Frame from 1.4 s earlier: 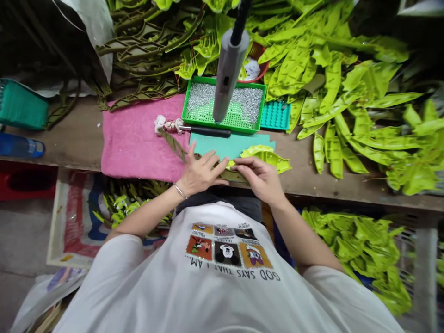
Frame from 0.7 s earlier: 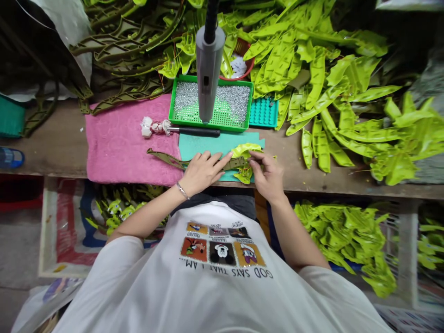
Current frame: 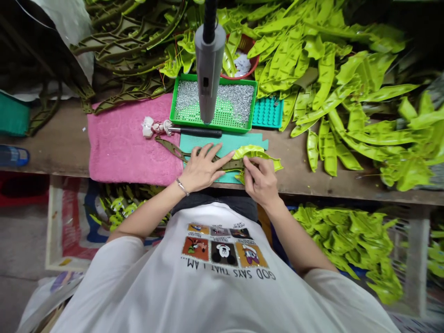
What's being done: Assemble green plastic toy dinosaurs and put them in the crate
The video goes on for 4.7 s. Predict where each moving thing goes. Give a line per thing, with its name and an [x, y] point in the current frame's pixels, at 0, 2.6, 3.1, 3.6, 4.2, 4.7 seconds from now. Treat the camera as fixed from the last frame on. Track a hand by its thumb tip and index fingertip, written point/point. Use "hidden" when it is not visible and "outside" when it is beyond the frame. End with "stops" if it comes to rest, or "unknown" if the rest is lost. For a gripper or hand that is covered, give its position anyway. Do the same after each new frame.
lime green dinosaur body shell: [253, 159] outside stops
olive dinosaur tail piece: [194, 159] outside stops
lime green dinosaur body shell: hidden hidden [237, 168] [246, 155] [251, 155] [254, 151]
olive dinosaur tail piece: hidden hidden hidden [63, 87] [186, 156] [191, 161]
olive dinosaur tail piece: hidden hidden hidden [59, 101] [121, 156] [121, 156]
left hand: [224, 172]/[233, 154] [59, 119]/[57, 109] [85, 93]/[96, 96] [118, 123]/[111, 131] [231, 165]/[233, 144] [233, 167]/[239, 153]

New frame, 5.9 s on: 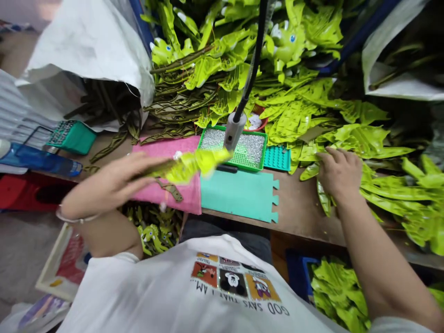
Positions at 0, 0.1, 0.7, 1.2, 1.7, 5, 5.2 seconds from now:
lime green dinosaur body shell: [194, 164] [179, 93] [215, 45] hidden hidden hidden hidden
olive dinosaur tail piece: [132, 173] [118, 130] [152, 52] hidden hidden hidden hidden
olive dinosaur tail piece: [165, 185] [165, 185] [165, 185] [148, 176] [177, 189] [147, 55] [147, 55]
lime green dinosaur body shell: hidden hidden [280, 189] [244, 195] [244, 193] [187, 24] [187, 24]
olive dinosaur tail piece: hidden hidden hidden hidden hidden [112, 109] [113, 121]
left hand: [159, 180]/[178, 158] [149, 130]/[155, 96] [178, 66]/[186, 35] [167, 192]/[171, 186] [213, 193]/[214, 177] [136, 130]/[122, 124] unknown
right hand: [319, 162]/[314, 157] [326, 159]/[318, 154] [245, 200]/[232, 193] [222, 199]/[212, 188] [230, 203]/[234, 202] [221, 195]/[208, 182] [254, 189]/[248, 176]

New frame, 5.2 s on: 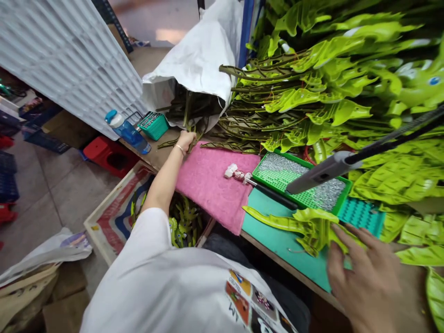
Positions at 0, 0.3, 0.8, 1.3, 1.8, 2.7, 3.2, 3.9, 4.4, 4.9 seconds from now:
lime green dinosaur body shell: [314, 228] [318, 227] [328, 230] [330, 228] [331, 230] [324, 238] [324, 240] [337, 41] [345, 50] [354, 58]
olive dinosaur tail piece: [191, 118] [185, 136] [250, 208] [249, 207] [249, 203] [248, 209] [253, 210] [214, 59] [242, 59] [270, 60]
lime green dinosaur body shell: hidden hidden outside outside outside outside outside outside outside [400, 295]
right hand: [328, 241]/[339, 226] [362, 257]/[355, 241] [330, 241]/[327, 231] [320, 236]/[315, 230] [314, 239]/[310, 228] [308, 249]/[304, 235] [307, 250]/[310, 236] [370, 280]/[396, 272] outside [334, 255]/[327, 227]

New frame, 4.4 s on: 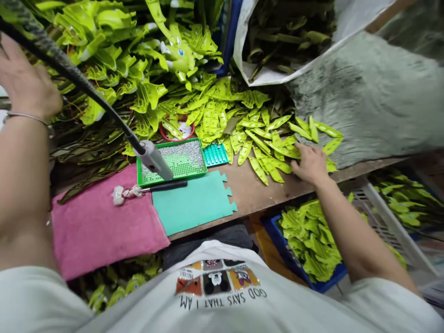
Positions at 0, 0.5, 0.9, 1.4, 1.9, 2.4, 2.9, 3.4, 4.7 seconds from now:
lime green dinosaur body shell: [78, 59] [93, 66] [93, 66] hidden hidden hidden hidden hidden hidden
olive dinosaur tail piece: outside [46, 77] [46, 77] hidden hidden hidden hidden hidden hidden
lime green dinosaur body shell: [319, 161] [245, 189] [221, 200] [223, 197] [220, 195] [221, 193] [222, 193] [222, 192] [214, 194]
olive dinosaur tail piece: hidden [31, 213] [22, 216] [20, 254] [164, 218] [159, 208] [173, 214] [173, 214] [156, 216]
right hand: [291, 155]/[293, 146] [216, 200]/[201, 188] [193, 216]/[172, 212] unknown

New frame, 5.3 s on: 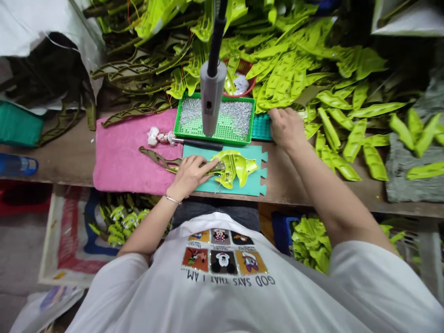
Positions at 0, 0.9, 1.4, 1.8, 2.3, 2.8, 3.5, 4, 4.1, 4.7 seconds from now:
left hand: [211, 174]/[217, 161] [211, 173]/[218, 160] [210, 172]/[218, 158] [212, 173]/[219, 159] [212, 175]/[220, 162] [217, 177]/[218, 178] [220, 179]/[223, 180] [225, 179]/[226, 173] [224, 177]/[225, 173] [225, 179]/[225, 177]
right hand: [273, 120]/[266, 119] [232, 176]/[232, 172] [259, 121]/[255, 115] [253, 130]/[255, 122] [234, 177]/[230, 171] [233, 178]/[238, 172] [226, 182]/[224, 171] [229, 180]/[226, 179] [228, 180]/[226, 178] [228, 182]/[228, 172]

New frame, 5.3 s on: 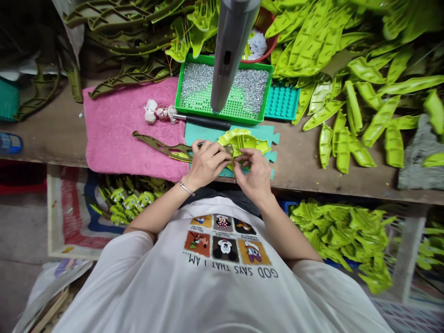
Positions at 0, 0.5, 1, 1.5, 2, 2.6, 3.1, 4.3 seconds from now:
left hand: [231, 159]/[229, 158] [225, 164]/[230, 161] [218, 171]/[230, 168] [214, 170]/[228, 169] [221, 178]/[232, 172] [222, 183]/[233, 173] [227, 185]/[237, 169] [232, 181]/[238, 166]
right hand: [237, 163]/[239, 153] [237, 162]/[238, 154] [233, 178]/[241, 175] [239, 179]/[236, 175] [244, 175]/[241, 171] [243, 169]/[242, 169] [243, 168]/[247, 168] [250, 157]/[251, 160]

